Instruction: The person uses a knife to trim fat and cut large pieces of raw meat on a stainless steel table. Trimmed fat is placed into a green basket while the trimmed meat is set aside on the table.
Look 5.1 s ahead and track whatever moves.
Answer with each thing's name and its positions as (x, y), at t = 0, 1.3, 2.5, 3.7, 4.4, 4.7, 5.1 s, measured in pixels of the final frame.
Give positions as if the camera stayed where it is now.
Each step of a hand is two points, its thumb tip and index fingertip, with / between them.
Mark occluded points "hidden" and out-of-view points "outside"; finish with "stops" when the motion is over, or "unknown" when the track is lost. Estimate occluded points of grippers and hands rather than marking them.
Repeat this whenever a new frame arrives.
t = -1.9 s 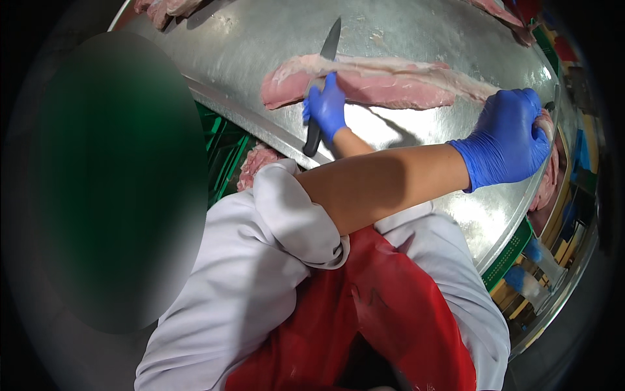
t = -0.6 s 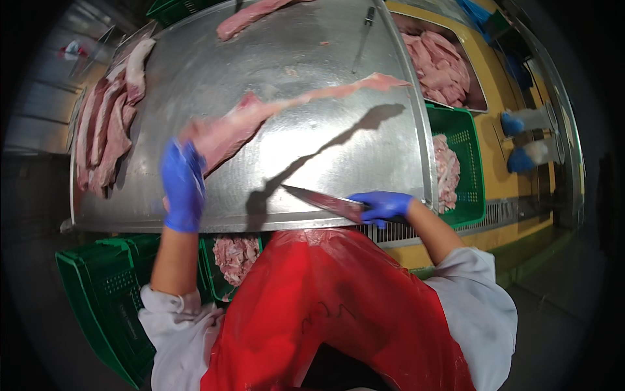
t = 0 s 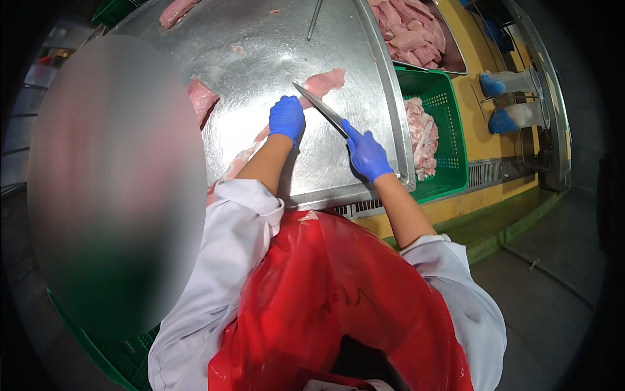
black-handled knife: (330, 114) (352, 111) (252, 93) (405, 211) (279, 111) (222, 82) (217, 122)
long pink pork loin: (200, 102) (200, 102) (200, 102) (200, 102) (200, 102) (172, 141) (180, 143)
long strip of fat: (264, 137) (229, 154) (255, 114) (270, 103) hidden hidden hidden
small pink meat scrap: (324, 83) (324, 83) (324, 83) (377, 85) hidden hidden hidden
left hand: (296, 112)/(293, 107) (222, 101)/(230, 102) (257, 133)/(255, 133) (377, 99)/(376, 89) (163, 247)/(156, 243) (148, 193)/(138, 186) (159, 167)/(153, 162)
right hand: (351, 142)/(347, 122) (357, 122)/(359, 107) (271, 105)/(256, 86) (399, 237)/(414, 215) (291, 132)/(289, 108) (217, 87)/(223, 65) (224, 125)/(222, 101)

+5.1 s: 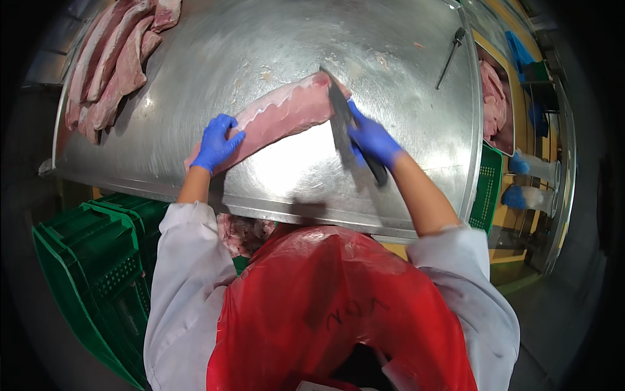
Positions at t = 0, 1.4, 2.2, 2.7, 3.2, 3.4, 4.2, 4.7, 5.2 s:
black-handled knife: (348, 122) (323, 141) (299, 161) (272, 140) (222, 203) (245, 155) (291, 90) (348, 157) (345, 199)
long pink pork loin: (273, 117) (286, 127) (280, 158) (260, 149) (299, 113) stops
pale strip of silverskin: hidden (286, 86) (333, 91) (298, 118) (359, 145) (378, 201) hidden hidden hidden
left hand: (245, 134)/(237, 125) (304, 67)/(297, 70) (341, 64)/(342, 65) (378, 79)/(373, 83) (479, 130)/(474, 132) (327, 177)/(320, 170) (279, 173)/(259, 166) (196, 145)/(185, 145) (175, 154)/(169, 156)
right hand: (358, 131)/(358, 104) (324, 136)/(320, 108) (295, 168)/(296, 143) (280, 159)/(284, 130) (236, 211)/(227, 179) (247, 170)/(245, 136) (312, 104)/(297, 77) (358, 182)/(347, 147) (361, 205)/(344, 173)

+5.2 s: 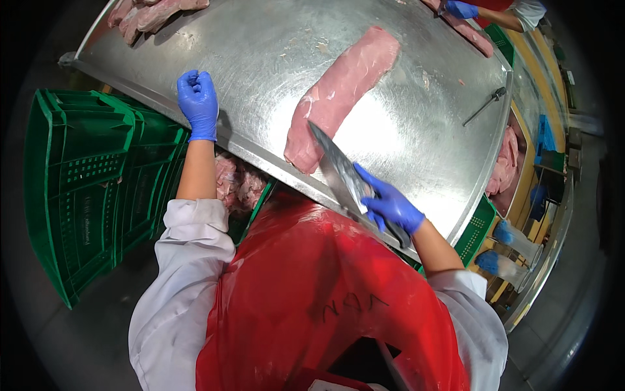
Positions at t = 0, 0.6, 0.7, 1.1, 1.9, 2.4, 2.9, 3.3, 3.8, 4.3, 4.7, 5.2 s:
black-handled knife: (352, 181) (331, 94) (327, 108) (346, 137) (351, 70) (367, 183) (400, 235) (410, 268) (421, 285) (440, 241) (413, 230) (425, 207)
honing steel: (485, 106) (485, 106) (485, 106) (485, 106) (485, 106) (485, 106) (485, 106) (485, 106) (478, 97) (414, 156) (413, 192) (448, 196)
long pink pork loin: (338, 93) (338, 93) (338, 93) (338, 93) (339, 90) (310, 105) (536, 165) hidden hidden hidden hidden hidden
short pink pork loin half: hidden hidden hidden hidden hidden (380, 66) (358, 61) (429, 110) hidden hidden hidden hidden
left hand: (212, 71)/(204, 71) (311, 87)/(306, 93) (313, 87)/(309, 94) (296, 84)/(297, 89) (335, 122)/(323, 84) (324, 92)/(332, 79) (367, 81)/(357, 52) (452, 108)/(453, 103) (452, 108)/(449, 101) (389, 132)/(389, 120) (369, 199)/(360, 190) (400, 203)/(398, 219)
right hand: (365, 192)/(360, 158) (330, 103)/(339, 79) (327, 119)/(335, 93) (346, 151)/(350, 122) (363, 95)/(357, 68) (372, 207)/(382, 180) (386, 257)/(408, 243) (399, 279)/(419, 268) (406, 298)/(424, 292) (428, 258)/(438, 247) (414, 249)/(420, 223) (412, 221)/(429, 205)

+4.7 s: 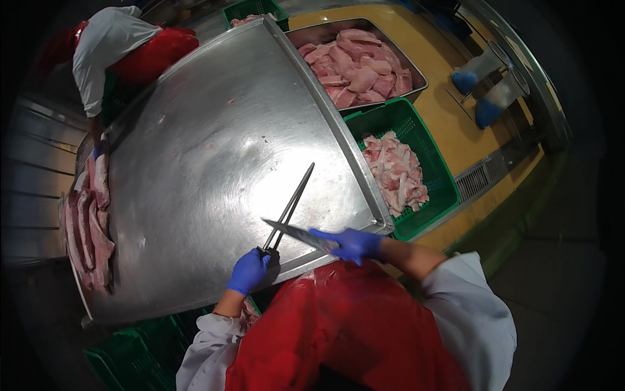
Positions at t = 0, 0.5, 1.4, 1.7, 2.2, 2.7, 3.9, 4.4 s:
black-handled knife: (312, 240) (246, 246) (333, 168) (364, 224) (321, 219) (305, 209) (330, 237) (348, 233)
honing steel: (286, 215) (250, 217) (350, 225) (263, 174) (312, 135) stops
fat-covered pork loin: hidden hidden hidden hidden (81, 235) (84, 225) (115, 249) (135, 292)
left hand: (268, 256)/(260, 257) (247, 256)/(259, 266) (289, 267)/(286, 257) (263, 205)/(261, 206) (178, 202)/(173, 197) (97, 239)/(86, 242) (130, 262)/(140, 254) (180, 305)/(183, 288)
right hand: (335, 249)/(313, 227) (266, 257)/(232, 250) (354, 201)/(352, 213) (372, 242)/(373, 245) (328, 230)/(332, 236) (314, 243)/(315, 247) (335, 259)/(335, 262) (352, 251)/(353, 255)

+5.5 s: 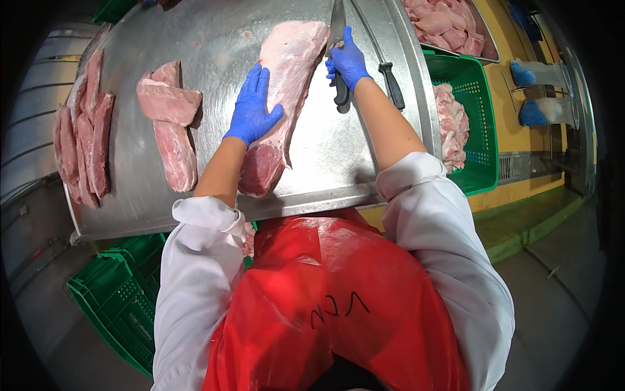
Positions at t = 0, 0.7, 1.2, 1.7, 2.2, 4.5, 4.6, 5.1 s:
black-handled knife: (338, 47) (309, 109) (298, 201) (414, 200) (459, 189) (366, 108) (375, 112) (429, 142)
fat-covered pork loin: (281, 103) (273, 93) (272, 107) (276, 90) (255, 46) (209, 104) (214, 108) (291, 89)
left hand: (279, 104)/(264, 69) (280, 93)/(260, 58) (286, 85)/(266, 50) (305, 76)/(290, 43) (306, 32)/(277, 21) (227, 143)/(201, 132) (235, 150)/(213, 133) (282, 98)/(289, 77)
right hand: (330, 52)/(344, 28) (304, 106)/(312, 77) (301, 206)/(302, 170) (410, 219)/(427, 182) (452, 213)/(471, 184) (368, 133)/(371, 93) (379, 139)/(383, 99) (423, 165)/(440, 134)

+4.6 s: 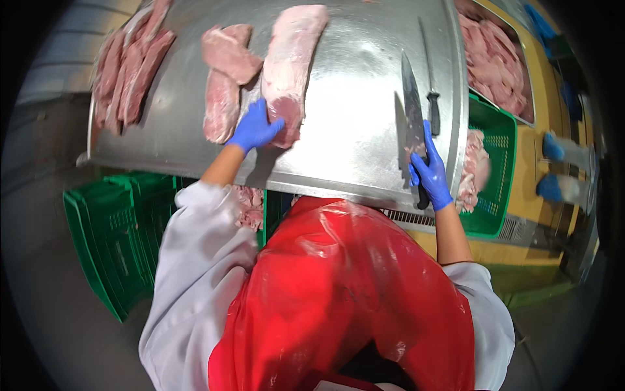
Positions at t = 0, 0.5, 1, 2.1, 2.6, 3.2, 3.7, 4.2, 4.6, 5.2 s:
black-handled knife: (414, 132) (451, 174) (424, 118) (385, 93) (448, 133) (393, 117) (365, 104) (365, 144) (353, 160) (325, 167)
fat-covered pork loin: (289, 73) (337, 81) (326, 89) (332, 106) (320, 100) (342, 98) (335, 102) (332, 107) (324, 110) (291, 127)
meaty strip of fat: hidden hidden hidden hidden hidden (353, 59) (354, 61) (333, 62) (317, 70) (262, 94)
left hand: (281, 121)/(265, 99) (339, 92)/(350, 76) (341, 78)/(332, 71) (317, 128)/(320, 92) (383, 98)/(380, 82) (355, 64)/(350, 65) (356, 48)/(354, 46) (333, 28)/(335, 27) (321, 16)/(321, 12) outside
right hand: (410, 156)/(424, 124) (440, 191)/(462, 170) (414, 129)/(437, 109) (378, 104)/(395, 81) (441, 149)/(461, 125) (391, 120)/(389, 91) (369, 111)/(361, 79) (372, 156)/(361, 121) (354, 160)/(341, 124) (332, 173)/(317, 140)

